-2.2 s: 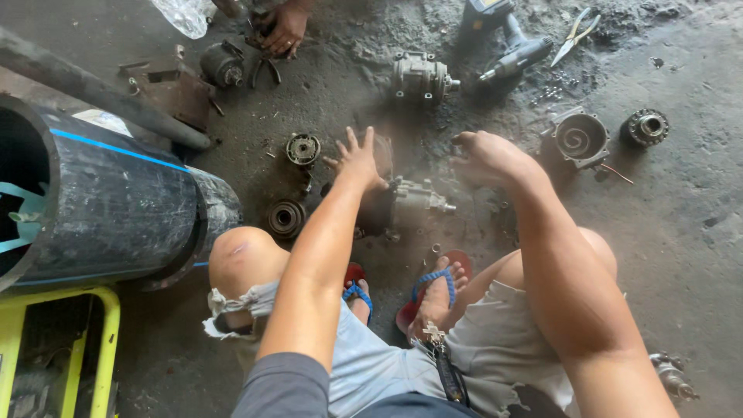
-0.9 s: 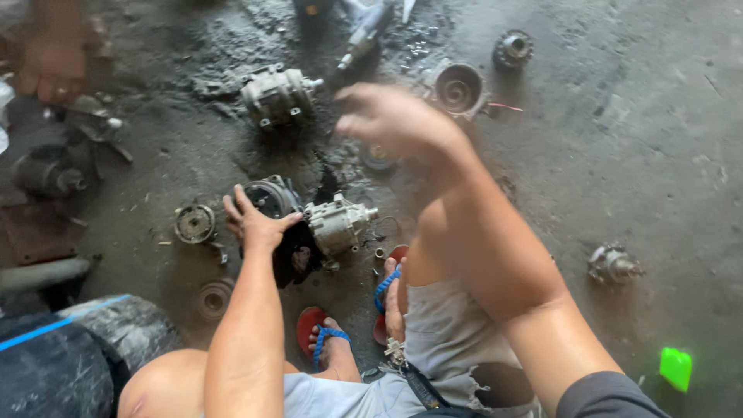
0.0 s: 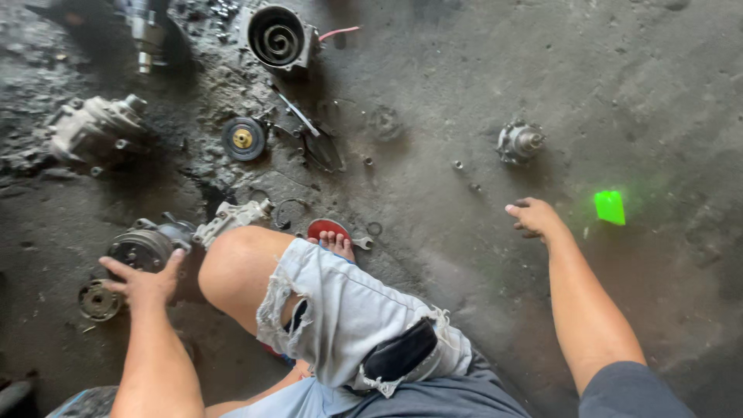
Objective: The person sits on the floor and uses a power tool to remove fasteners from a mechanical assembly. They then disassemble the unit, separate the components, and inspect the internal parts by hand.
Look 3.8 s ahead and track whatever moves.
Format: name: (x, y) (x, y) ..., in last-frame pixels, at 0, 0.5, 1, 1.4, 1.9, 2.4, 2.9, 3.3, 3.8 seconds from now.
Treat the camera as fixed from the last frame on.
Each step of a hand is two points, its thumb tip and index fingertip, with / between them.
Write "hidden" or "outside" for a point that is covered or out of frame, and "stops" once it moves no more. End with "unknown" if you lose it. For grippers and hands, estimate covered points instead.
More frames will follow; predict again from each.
black impact socket: hidden (411, 145) hidden hidden hidden hidden hidden (142, 245) (143, 219)
left hand: (184, 251)/(94, 258) (178, 236)/(94, 243) (140, 236)/(96, 243) (142, 238)/(93, 243) (147, 239)/(97, 239) (143, 240)/(92, 243) (178, 289)/(136, 292) outside outside
right hand: (505, 206)/(513, 202) (401, 156)/(409, 140) (256, 145)/(257, 124) (205, 110)/(206, 96) (221, 145)/(215, 135) (294, 183)/(283, 154) (165, 241)/(143, 199) (128, 268)/(131, 246) (133, 236)/(141, 221)

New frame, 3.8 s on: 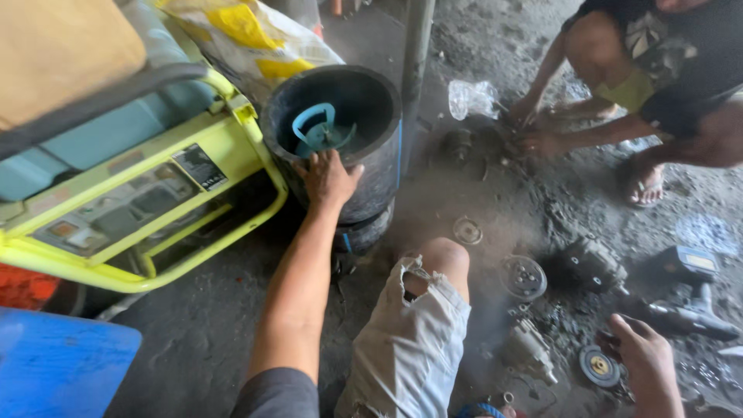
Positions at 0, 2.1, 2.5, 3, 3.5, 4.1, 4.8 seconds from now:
red socket set case: hidden hidden hidden hidden hidden outside (704, 375)
black impact socket: (627, 325) hidden outside outside hidden hidden (509, 264)
right hand: (617, 317)/(612, 316) (641, 374)/(642, 381) (729, 369)/outside outside outside outside outside

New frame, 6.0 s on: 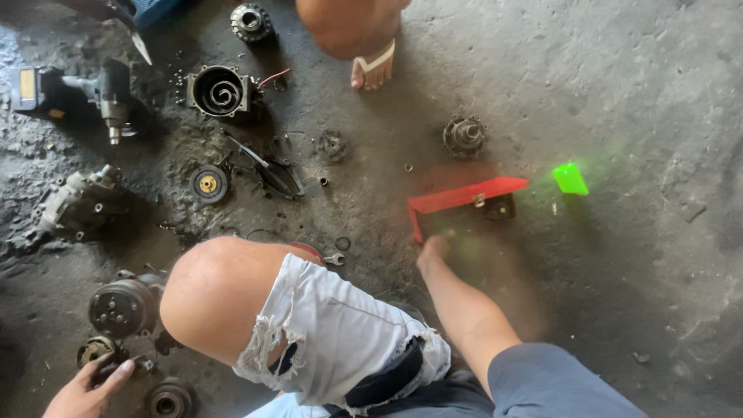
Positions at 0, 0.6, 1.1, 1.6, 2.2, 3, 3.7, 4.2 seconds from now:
red socket set case: (467, 211) (454, 202) (454, 202) (454, 202) (454, 202) hidden hidden hidden
black impact socket: (107, 370) (102, 413) (117, 395) (132, 377) (159, 300) (183, 270) (195, 238) (205, 211)
left hand: (140, 356)/(123, 352) (142, 381)/(111, 378) (145, 377)/(120, 376) (152, 373)/(129, 367) (174, 299)/(162, 293) (167, 258)/(170, 254) (213, 252)/(217, 241) (179, 305)/(191, 308)
right hand: (457, 224)/(427, 230) (448, 197)/(442, 183) (498, 199)/(504, 197) (485, 187)/(498, 194) (402, 209)/(413, 194) (168, 148)/(173, 129) (220, 265)/(204, 260) (216, 220)/(201, 211)

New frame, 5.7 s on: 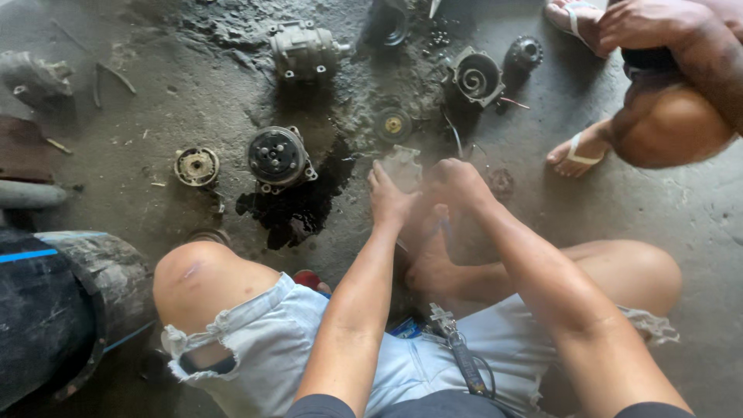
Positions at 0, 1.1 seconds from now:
right hand: (428, 189)/(429, 184) (417, 133)/(420, 115)

